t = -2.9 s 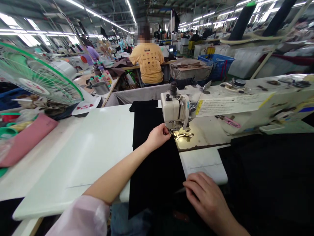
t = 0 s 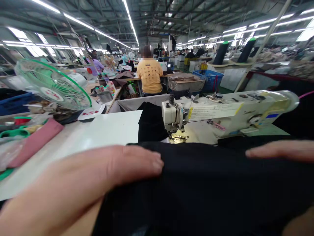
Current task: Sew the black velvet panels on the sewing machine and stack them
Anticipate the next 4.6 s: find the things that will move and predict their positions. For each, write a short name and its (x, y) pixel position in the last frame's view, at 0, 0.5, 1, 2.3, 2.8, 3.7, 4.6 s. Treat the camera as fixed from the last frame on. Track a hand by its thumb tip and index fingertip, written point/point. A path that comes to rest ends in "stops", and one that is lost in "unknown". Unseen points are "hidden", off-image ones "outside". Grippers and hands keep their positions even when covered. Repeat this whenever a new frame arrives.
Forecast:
black velvet panel: hidden (174, 176) (170, 174) (161, 168) (158, 169) (167, 163) (158, 159)

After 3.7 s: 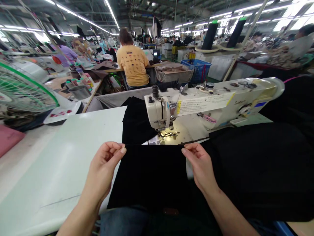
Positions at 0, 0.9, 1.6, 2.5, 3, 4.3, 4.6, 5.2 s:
black velvet panel: (152, 177) (144, 168) (141, 152) (138, 132) (135, 129) stops
black velvet panel: hidden hidden hidden (252, 151) (221, 165) (157, 190) (154, 161) (155, 174)
left hand: (126, 148)/(119, 149) (157, 134)/(155, 133) (162, 164)/(169, 163) (155, 142)/(160, 134) (201, 143)/(207, 137) outside/(130, 226) (135, 148)/(135, 149) (130, 152)/(132, 148)
right hand: (183, 149)/(186, 149) (178, 179)/(169, 180) (170, 159)/(164, 158) (263, 153)/(265, 153) (215, 142)/(212, 137) (199, 190)/(205, 199) (170, 143)/(174, 146) (176, 151)/(177, 146)

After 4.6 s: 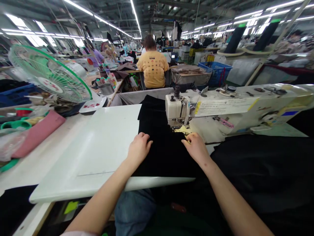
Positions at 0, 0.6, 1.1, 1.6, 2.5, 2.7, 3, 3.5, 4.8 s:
black velvet panel: (167, 154) (170, 165) (169, 164) (166, 162) (160, 170) (160, 167) (158, 161) (158, 145) (154, 125)
left hand: (151, 140)/(150, 141) (150, 141)/(151, 138) (144, 138)/(142, 139) (144, 138)/(138, 140) (170, 137)/(168, 137) (169, 135)/(167, 135) (170, 130)/(169, 129) (175, 167)/(182, 165) (178, 127)/(174, 130)
right hand: (183, 141)/(187, 144) (189, 148)/(190, 144) (195, 148)/(199, 144) (195, 144)/(198, 141) (191, 187)/(185, 184) (192, 181)/(185, 181) (188, 174)/(181, 175) (184, 164)/(174, 161) (213, 160)/(214, 130)

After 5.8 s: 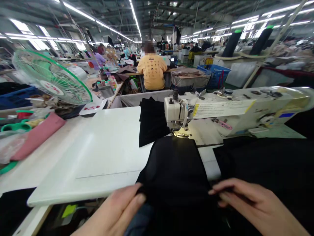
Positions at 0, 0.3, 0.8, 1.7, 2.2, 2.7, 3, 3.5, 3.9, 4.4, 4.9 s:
black velvet panel: (174, 174) (175, 161) (175, 169) (164, 170) (162, 172) (163, 170) (165, 169) (169, 167) (159, 171) (158, 158) (156, 149)
left hand: (147, 186)/(148, 190) (157, 142)/(157, 144) (156, 151)/(157, 146) (148, 144)/(148, 149) (147, 145)/(147, 145) (148, 146)/(147, 147) (148, 145)/(145, 147) (147, 143)/(136, 147) (166, 138)/(166, 138) (170, 134)/(168, 133) (175, 154)/(176, 153)
right hand: (209, 180)/(209, 188) (193, 146)/(195, 149) (196, 152)/(200, 155) (199, 149)/(204, 147) unknown

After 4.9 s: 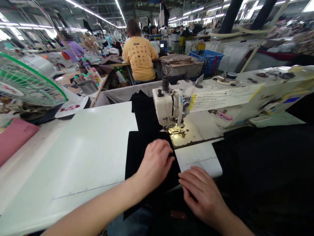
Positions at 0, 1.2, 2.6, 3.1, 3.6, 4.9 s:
black velvet panel: (146, 157) (140, 134) stops
black velvet panel: hidden hidden hidden (179, 183) (176, 184) (165, 179)
left hand: (171, 157)/(172, 155) (179, 157)/(188, 143) unknown

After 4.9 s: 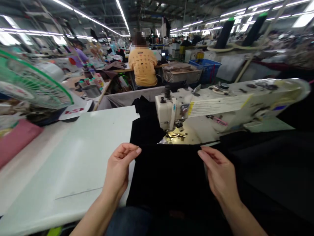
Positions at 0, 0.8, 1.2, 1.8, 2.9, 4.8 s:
black velvet panel: (167, 177) (160, 176) (162, 176) (157, 170) (153, 158) (138, 141)
left hand: (144, 150)/(138, 150) (161, 143)/(160, 143) (164, 142)/(165, 141) (166, 136)/(168, 131) (174, 161)/(176, 160) (178, 219)/(189, 212)
right hand: (200, 152)/(202, 149) (195, 193)/(194, 197) (196, 193)/(188, 193) (187, 183)/(180, 185) (188, 186)/(179, 183) unknown

